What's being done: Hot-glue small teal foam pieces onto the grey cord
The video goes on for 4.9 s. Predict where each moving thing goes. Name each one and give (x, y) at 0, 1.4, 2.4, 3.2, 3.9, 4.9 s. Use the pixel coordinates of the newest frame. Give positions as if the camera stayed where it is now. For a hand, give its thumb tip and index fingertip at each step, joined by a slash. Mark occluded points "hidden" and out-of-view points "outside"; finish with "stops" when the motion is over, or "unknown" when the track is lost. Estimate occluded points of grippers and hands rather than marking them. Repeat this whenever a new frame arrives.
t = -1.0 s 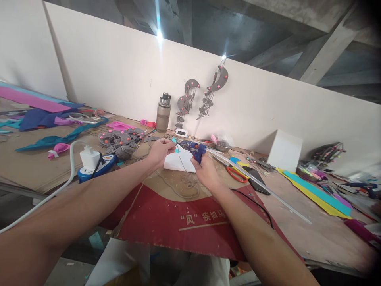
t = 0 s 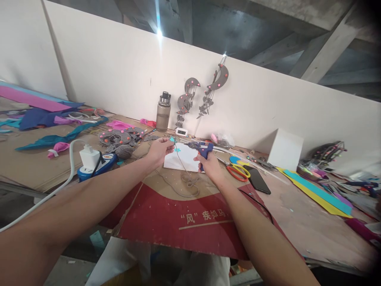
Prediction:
teal foam star on grey cord: (173, 140) (187, 153) (189, 153) (191, 159) (192, 155) (193, 158)
left hand: (175, 143)/(170, 142) (189, 154)/(183, 151) (191, 155)/(184, 153) (193, 155)/(189, 160) (191, 153)/(187, 154) (194, 164)/(194, 155)

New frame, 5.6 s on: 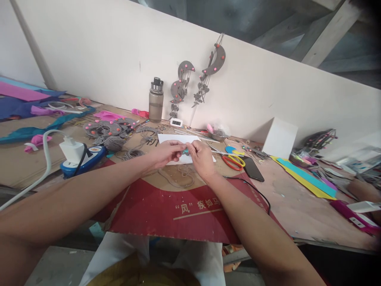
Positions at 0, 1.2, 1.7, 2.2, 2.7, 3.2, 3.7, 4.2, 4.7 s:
teal foam star on grey cord: (186, 151) (185, 145) (180, 141) (180, 140) (183, 143) (181, 143) (178, 139) (184, 142) (182, 144)
left hand: (188, 148)/(185, 150) (190, 151)/(188, 150) (184, 148)/(182, 149) (185, 146)/(183, 147) (188, 148)/(185, 149) (185, 149)/(183, 150) (181, 144)/(180, 147) (187, 147)/(186, 147) (187, 149)/(183, 150)
right hand: (187, 144)/(192, 154) (189, 142)/(192, 155) (190, 143)/(190, 144) (190, 144)/(189, 149) (190, 143)/(188, 151) (187, 144)/(187, 152) (186, 146)/(186, 146) (191, 143)/(189, 146) (188, 146)/(187, 149)

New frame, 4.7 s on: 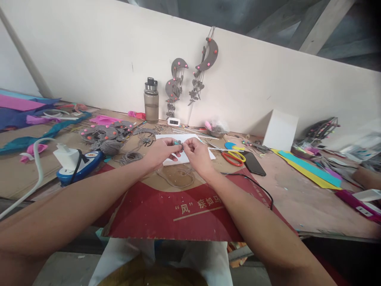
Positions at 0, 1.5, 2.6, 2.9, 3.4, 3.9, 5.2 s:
teal foam star on grey cord: (179, 144) (182, 145) (180, 146) (179, 145) (150, 121) (141, 117) (182, 140)
left hand: (184, 148)/(181, 150) (185, 146)/(182, 146) (183, 144)/(180, 145) (182, 142)/(178, 145) (150, 119)/(148, 121) (143, 116)/(140, 119) (184, 141)/(183, 142)
right hand: (185, 145)/(185, 148) (186, 146)/(185, 147) (185, 147)/(185, 147) (184, 148)/(183, 147) (190, 136)/(189, 141) (192, 143)/(191, 154) (185, 143)/(185, 149)

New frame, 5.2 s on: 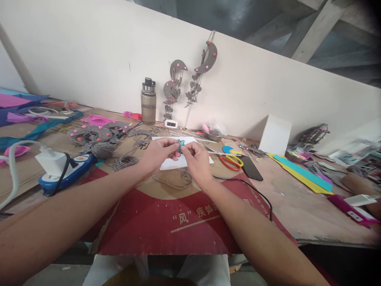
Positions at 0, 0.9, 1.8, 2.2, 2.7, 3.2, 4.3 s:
blue hot glue gun: (184, 149) (184, 149) (184, 149) (184, 149) (189, 152) (192, 135) (186, 138)
teal foam star on grey cord: (181, 145) (181, 146) (173, 142) (165, 137) stops
left hand: (182, 145)/(181, 146) (181, 146)/(180, 149) (172, 142)/(171, 144) (165, 137)/(163, 139) stops
right hand: (184, 147)/(184, 154) (182, 148)/(182, 158) (179, 152)/(176, 158) (188, 144)/(185, 152) (193, 159)/(196, 160) (189, 149)/(191, 137) (187, 151)/(186, 143)

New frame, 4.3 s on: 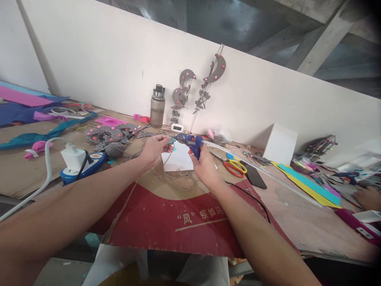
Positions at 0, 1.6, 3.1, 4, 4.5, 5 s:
teal foam star on grey cord: (173, 141) (171, 139) (184, 148) (184, 152) stops
left hand: (174, 138)/(171, 141) (171, 137)/(169, 140) (185, 147)/(183, 149) (183, 151)/(182, 153) (183, 153)/(182, 154) (183, 153)/(183, 157)
right hand: (193, 155)/(193, 147) (196, 152)/(197, 145) (187, 153)/(186, 155) (190, 151)/(190, 154) (190, 151)/(189, 152) (189, 153)/(187, 154)

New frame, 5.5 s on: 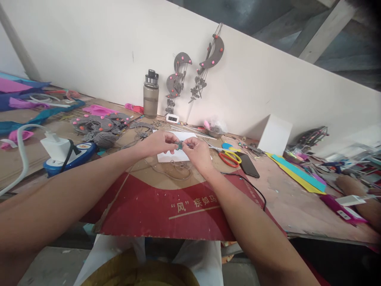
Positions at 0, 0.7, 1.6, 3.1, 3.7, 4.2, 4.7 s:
blue hot glue gun: hidden hidden hidden (191, 149) (191, 149) (190, 147) (201, 133)
teal foam star on grey cord: (180, 145) (177, 142) (177, 142) (166, 136) (158, 124) (166, 130) (166, 136)
left hand: (179, 149)/(181, 148) (173, 141)/(174, 143) (177, 139)/(176, 141) (168, 133)/(165, 136) (159, 121)/(156, 123) (168, 128)/(165, 131) (168, 133)/(166, 136)
right hand: (184, 145)/(182, 147) (180, 146)/(180, 143) (184, 144)/(184, 148) (170, 158)/(171, 146) (191, 139)/(188, 151) (195, 154)/(198, 152) (197, 141)/(198, 139)

